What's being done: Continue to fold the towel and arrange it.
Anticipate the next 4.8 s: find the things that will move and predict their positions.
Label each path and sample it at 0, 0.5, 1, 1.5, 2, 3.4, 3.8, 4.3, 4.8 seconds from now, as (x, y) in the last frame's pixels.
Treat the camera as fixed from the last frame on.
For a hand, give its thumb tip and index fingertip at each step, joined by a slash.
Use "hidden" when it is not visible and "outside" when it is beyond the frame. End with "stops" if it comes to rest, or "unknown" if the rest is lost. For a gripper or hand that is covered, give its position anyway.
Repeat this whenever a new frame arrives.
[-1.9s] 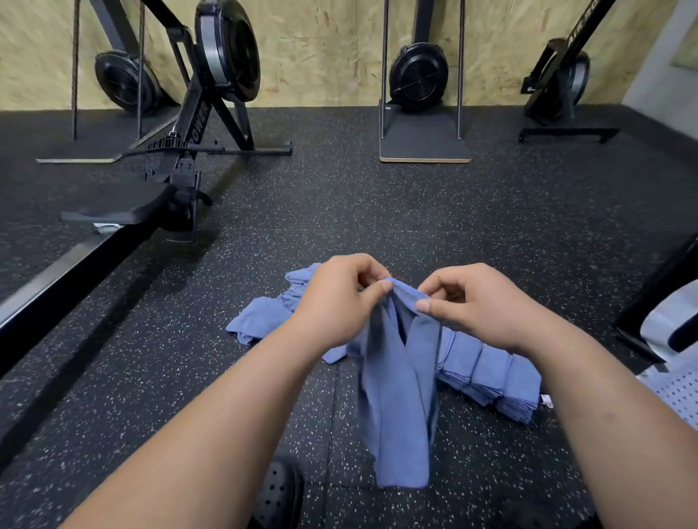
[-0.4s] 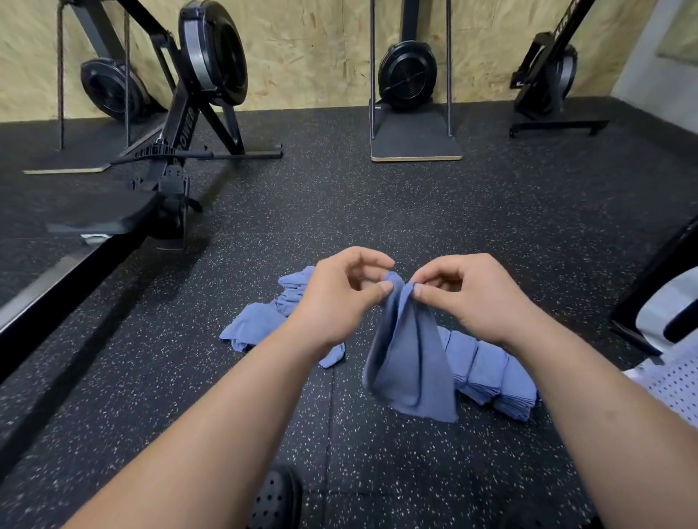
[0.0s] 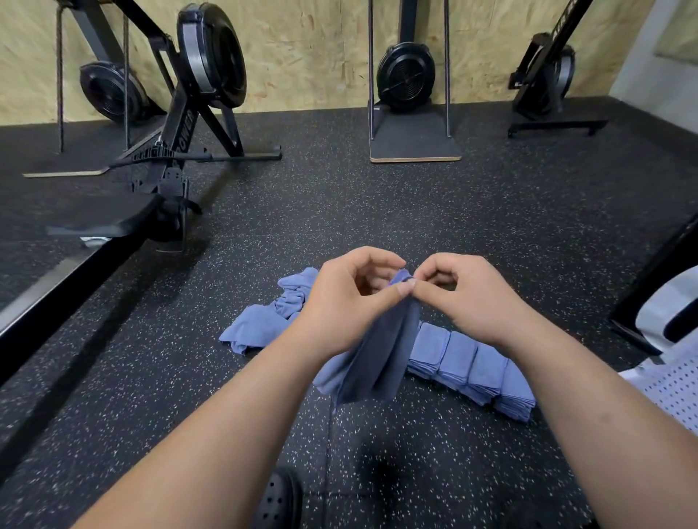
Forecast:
blue fitness towel: (380, 349) (415, 372) (369, 328) (362, 317) (372, 294) (413, 289) (402, 321) (398, 318) (392, 338)
left hand: (404, 288)/(398, 270) (400, 297)/(403, 288) (320, 244)/(323, 243) (262, 237)/(265, 233) (269, 241)/(275, 233) (288, 240)/(295, 249) (287, 250)/(289, 255) (313, 261)/(311, 265) (378, 283)/(378, 288)
right hand: (409, 288)/(416, 291) (407, 305)/(403, 306) (416, 325)/(411, 316) (455, 293)/(462, 302) (490, 260)/(486, 252) (524, 220)/(516, 233) (507, 234)/(503, 248) (472, 246)/(469, 261) (406, 275)/(404, 273)

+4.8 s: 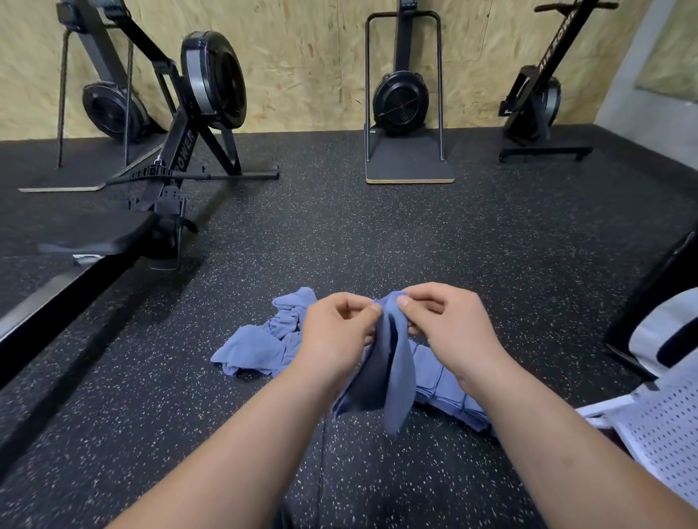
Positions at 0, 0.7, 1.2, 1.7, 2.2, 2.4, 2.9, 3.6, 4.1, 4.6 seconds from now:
blue fitness towel: (387, 365) (385, 377) (398, 358) (417, 334) (368, 336) (406, 340) (387, 349) (383, 317) (424, 381) (378, 357)
left hand: (374, 308)/(374, 314) (377, 319)/(389, 311) (367, 318)/(380, 297) (371, 341)/(369, 332) (347, 289)/(347, 290) (342, 306)/(340, 307) (335, 292)/(329, 294) (313, 257)/(322, 239) (391, 309)/(388, 304) (386, 305)/(386, 297)
right hand: (402, 301)/(399, 299) (390, 314)/(386, 308) (413, 300)/(409, 297) (440, 276)/(437, 272) (449, 298)/(444, 299) (452, 283)/(444, 282) (446, 291)/(439, 291) (445, 266)/(442, 260) (407, 306)/(402, 297) (401, 328)/(399, 316)

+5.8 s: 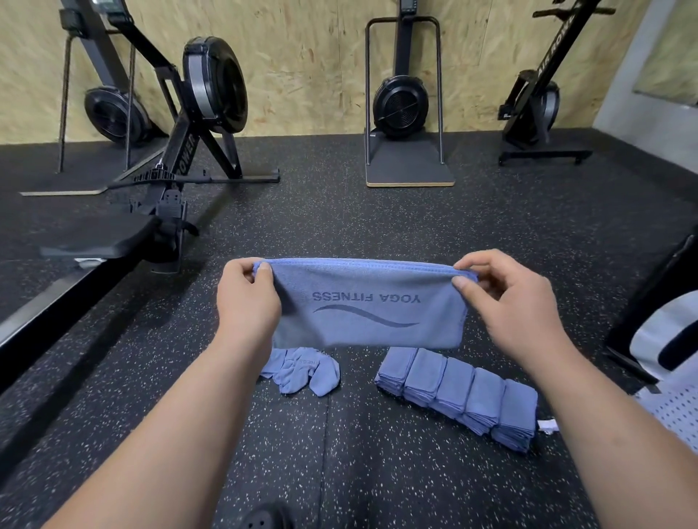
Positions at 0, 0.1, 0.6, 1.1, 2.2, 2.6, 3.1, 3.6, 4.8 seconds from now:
blue fitness towel: (369, 303) (370, 303) (363, 310) (373, 297) (393, 313) (393, 308) (398, 314) (397, 313) (393, 332)
left hand: (257, 265)/(263, 262) (259, 264)/(265, 261) (256, 262)/(262, 258) (259, 256)/(263, 255) (286, 287)/(285, 254) (304, 311)/(308, 272) (305, 298)/(310, 297) (288, 268)/(300, 287) (327, 299)/(309, 323)
right hand: (457, 284)/(457, 272) (459, 283)/(462, 276) (446, 310)/(464, 303) (471, 274)/(483, 267) (485, 275)/(479, 259) (475, 300)/(473, 268) (481, 290)/(478, 277) (480, 273)/(472, 281) (461, 300)/(460, 321)

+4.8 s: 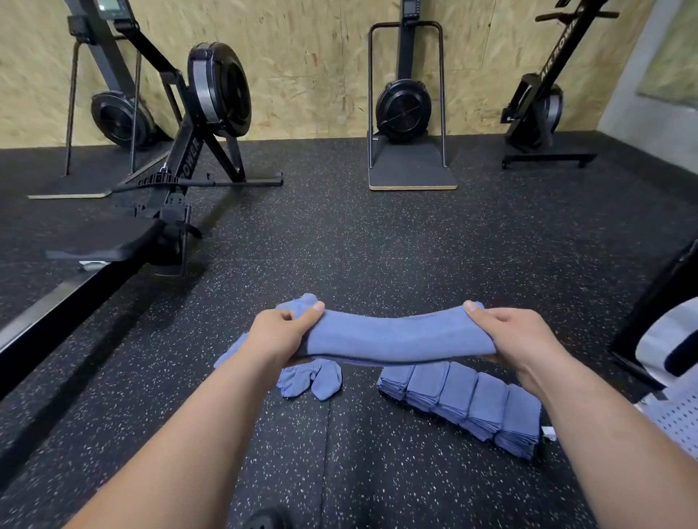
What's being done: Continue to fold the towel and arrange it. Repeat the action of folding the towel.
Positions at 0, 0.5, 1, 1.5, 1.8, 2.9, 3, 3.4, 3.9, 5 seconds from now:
blue fitness towel: (395, 337) (387, 337) (391, 338) (426, 367) (422, 431) (498, 421) (508, 420) (530, 400) (523, 394) (519, 394)
left hand: (328, 303)/(310, 327) (362, 330)/(360, 326) (386, 325)/(374, 337) (400, 373)/(384, 372) (402, 380)/(401, 406) (492, 413)/(483, 418) (505, 424)/(497, 420) (515, 411)/(500, 383) (504, 411)/(512, 388) (428, 400)/(414, 373)
right hand: (463, 304)/(462, 325) (408, 329)/(410, 319) (397, 344)/(394, 326) (453, 342)/(436, 348) (437, 397)/(433, 392) (502, 436)/(502, 427) (511, 434)/(519, 428) (540, 427)/(538, 414) (531, 418)/(538, 391) (464, 388)/(474, 370)

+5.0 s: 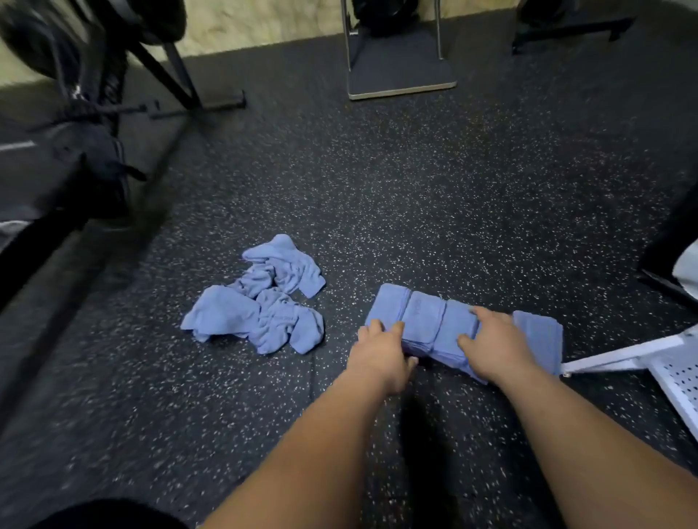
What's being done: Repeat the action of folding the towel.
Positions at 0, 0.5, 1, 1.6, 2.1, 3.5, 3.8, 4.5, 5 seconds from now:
blue fitness towel: (287, 325) (287, 325) (287, 325) (264, 325) (244, 328) (317, 401) (318, 384) (299, 301) (339, 341)
left hand: (415, 356)/(398, 323) (276, 380)/(261, 344) (246, 383)/(230, 356) (248, 363)/(232, 336) (191, 318)/(193, 298) (227, 287)/(228, 294) (218, 263)/(226, 276) (32, 187)/(60, 201) (274, 276)/(283, 252)
right hand: (460, 338)/(473, 312) (316, 344)/(326, 315) (293, 348)/(297, 326) (266, 329)/(258, 325) (232, 295)/(208, 284) (272, 284)/(274, 295) (273, 266)/(275, 267) (372, 256)/(359, 259) (291, 257)/(276, 266)

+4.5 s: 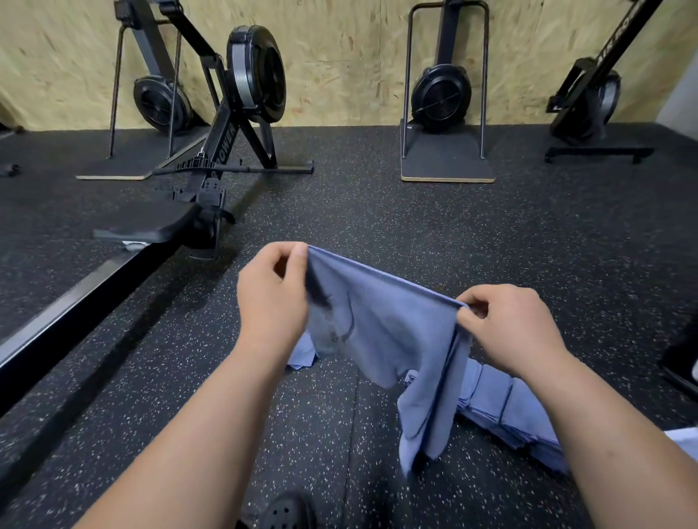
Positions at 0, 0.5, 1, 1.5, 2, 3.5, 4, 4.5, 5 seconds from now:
blue fitness towel: (393, 338) (421, 371) (400, 384) (404, 355) (409, 376) (417, 392) (409, 328) (409, 367) (420, 378)
left hand: (298, 247)/(307, 255) (412, 316)/(416, 302) (410, 304)/(413, 307) (387, 287)/(394, 288) (368, 278)/(374, 279) (407, 318)/(409, 323) (321, 275)/(328, 278) (349, 289)/(349, 282) (399, 309)/(403, 288)
right hand: (465, 313)/(456, 314) (422, 306)/(415, 310) (433, 314)/(437, 318) (440, 322)/(435, 313) (424, 301)/(412, 306) (428, 331)/(434, 330) (476, 295)/(478, 298) (463, 291)/(454, 287) (420, 320)/(424, 317)

